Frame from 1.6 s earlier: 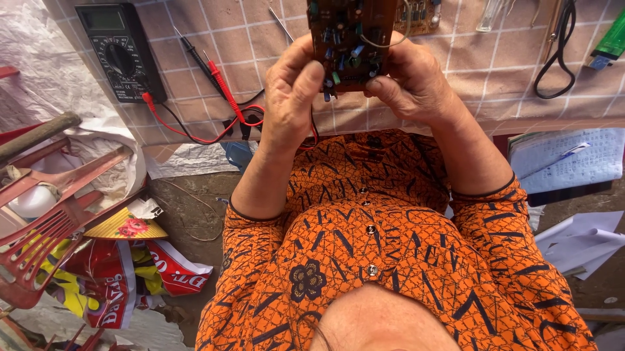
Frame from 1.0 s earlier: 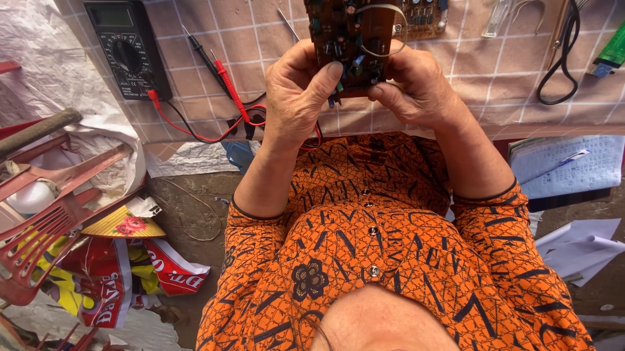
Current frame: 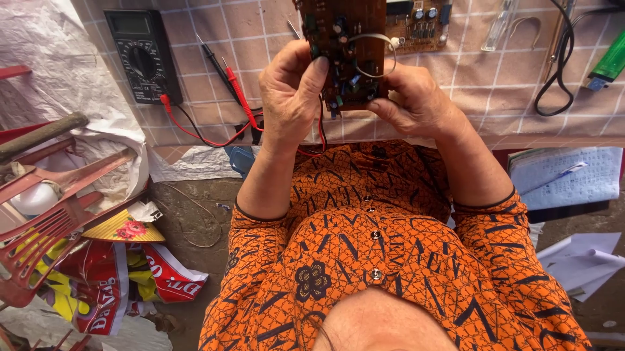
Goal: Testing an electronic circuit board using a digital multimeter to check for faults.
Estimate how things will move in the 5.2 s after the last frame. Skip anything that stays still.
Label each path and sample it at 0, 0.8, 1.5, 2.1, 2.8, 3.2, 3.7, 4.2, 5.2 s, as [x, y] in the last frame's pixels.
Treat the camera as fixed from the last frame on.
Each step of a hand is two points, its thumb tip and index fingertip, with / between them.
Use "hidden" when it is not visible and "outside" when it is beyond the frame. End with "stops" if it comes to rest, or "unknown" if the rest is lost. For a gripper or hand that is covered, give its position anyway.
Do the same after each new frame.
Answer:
narrow brown circuit board: [345, 41] [317, 43] [323, 43] [324, 44] [319, 53] [320, 56] [325, 80] [330, 110] [332, 110]
left hand: [324, 62]/[330, 46] [314, 51]/[312, 25] [316, 48]/[313, 28] [325, 60]/[316, 37] [284, 49]/[298, 26] [277, 47]/[300, 33] [318, 70]/[322, 46] [325, 102]/[330, 74] [327, 103]/[329, 79]
right hand: [367, 103]/[362, 78] [363, 112]/[354, 86] [362, 110]/[355, 90] [362, 110]/[356, 86] [360, 113]/[348, 86] [360, 113]/[347, 86] [407, 77]/[392, 28] [357, 71]/[355, 64] [348, 81]/[355, 66]

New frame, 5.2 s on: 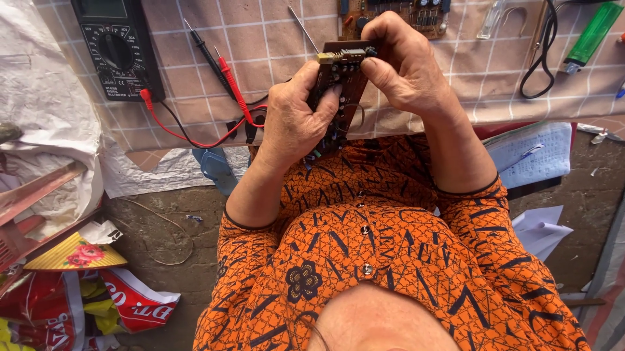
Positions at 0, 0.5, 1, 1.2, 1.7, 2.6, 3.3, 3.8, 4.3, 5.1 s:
narrow brown circuit board: [342, 94] [341, 93] [345, 89] [336, 80] [328, 63] [333, 59] [346, 50] [343, 54] [338, 48] [343, 48]
left hand: [336, 86]/[338, 60] [336, 81]/[336, 64] [339, 78]/[340, 58] [325, 66]/[324, 37] [334, 69]/[310, 35] [334, 81]/[289, 20] [353, 80]/[341, 53] [316, 78]/[316, 43] [341, 73]/[333, 47] [343, 75]/[337, 48]
right hand: [362, 60]/[364, 47] [359, 65]/[361, 41] [359, 62]/[363, 35] [370, 65]/[368, 27] [360, 95]/[350, 72] [363, 92]/[352, 65] [371, 86]/[364, 54] [379, 77]/[372, 41] [370, 84]/[364, 47] [372, 81]/[365, 48]

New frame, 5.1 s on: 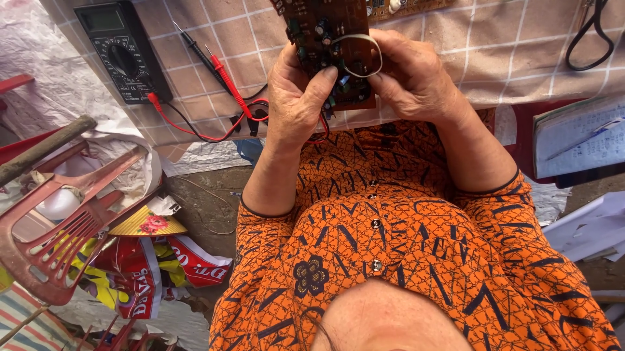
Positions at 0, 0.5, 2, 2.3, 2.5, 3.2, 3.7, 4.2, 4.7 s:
narrow brown circuit board: [332, 39] [336, 42] [366, 9] [348, 14] [345, 25] [340, 41] [331, 35] [342, 36] [349, 38]
left hand: [334, 68]/[325, 41] [330, 69]/[325, 30] [351, 62]/[350, 13] [341, 60]/[325, 16] [340, 52]/[319, 2] [337, 47]/[329, 17] [330, 57]/[323, 28] [346, 64]/[325, 22] [355, 81]/[330, 18]
right hand: [367, 72]/[358, 35] [374, 71]/[363, 30] [391, 16]/outside [385, 19]/[372, 10] [376, 9]/[375, 14] [362, 25]/[353, 15] [356, 43]/[347, 7] [371, 61]/[367, 1] [380, 55]/[372, 14]

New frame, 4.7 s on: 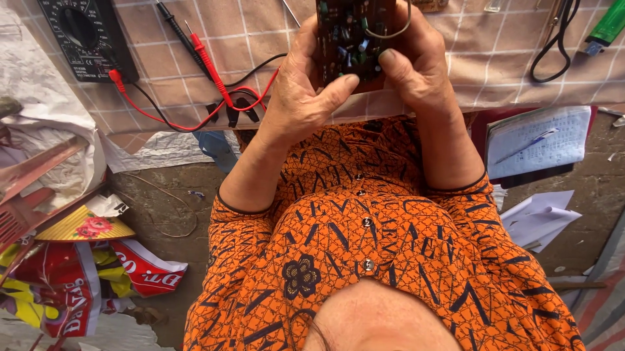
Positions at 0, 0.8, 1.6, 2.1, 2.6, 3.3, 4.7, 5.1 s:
narrow brown circuit board: [353, 31] [361, 26] [363, 25] [363, 24] [368, 23] [374, 23] [361, 23] [359, 25]
left hand: [356, 76]/[335, 8] [338, 62]/outside [353, 88]/outside [353, 82]/outside [358, 71]/outside [352, 71]/outside [344, 38]/[344, 30] [345, 45]/[345, 32]
right hand: [385, 51]/[376, 9] [389, 72]/outside [377, 59]/outside [386, 57]/outside [382, 59]/outside [389, 52]/outside [373, 70]/outside [372, 73]/outside

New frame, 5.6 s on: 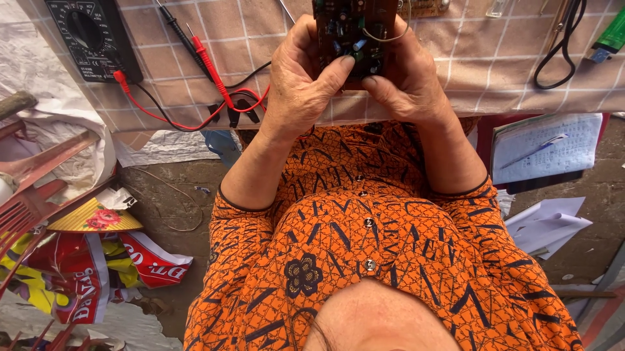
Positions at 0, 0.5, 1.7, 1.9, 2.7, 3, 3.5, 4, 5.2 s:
narrow brown circuit board: [354, 31] [340, 31] [341, 29] [338, 26] [320, 18] [315, 16] [328, 10] [272, 9] outside
left hand: [351, 56]/[338, 43] [337, 43]/[339, 25] [300, 34]/[318, 2] [306, 32]/[325, 11] [278, 14]/outside [265, 1]/outside [298, 23]/outside [267, 22]/outside outside
right hand: [366, 81]/[375, 7] [363, 87]/[367, 16] [360, 85]/[363, 19] [356, 87]/[358, 25] [350, 89]/[342, 34] [350, 86]/[343, 37] [358, 83]/[354, 23] [368, 64]/[363, 19] [395, 20]/outside

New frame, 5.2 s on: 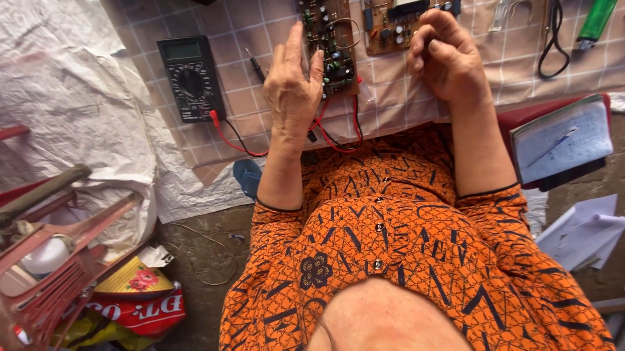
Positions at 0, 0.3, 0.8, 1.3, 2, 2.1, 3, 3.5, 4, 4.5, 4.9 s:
red multimeter probe: [292, 90] [292, 90] [292, 90] [265, 92] [379, 158] [386, 154] [456, 57] [446, 55] [462, 47] [462, 71] outside
black multimeter probe: [258, 69] [258, 69] [258, 69] [260, 73] [386, 95] [398, 84] [445, 29] [443, 30] [457, 26] [490, 21] outside
left hand: [318, 51]/[296, 25] [309, 74]/[301, 56] [291, 99]/[280, 83] [268, 95]/[249, 71] [387, 125]/[380, 87] [401, 120]/[390, 74] [196, 77]/[188, 74] [197, 87]/[194, 73] [188, 84]/[180, 67] [460, 74]/[467, 59] outside
right hand: [430, 46]/[424, 22] [435, 39]/[427, 14] [434, 40]/[424, 19] [425, 55]/[420, 40] [387, 130]/[375, 114] [396, 122]/[389, 106] [453, 60]/[442, 54] [444, 59]/[437, 50] [456, 54]/[444, 44] [485, 57]/[468, 44] outside

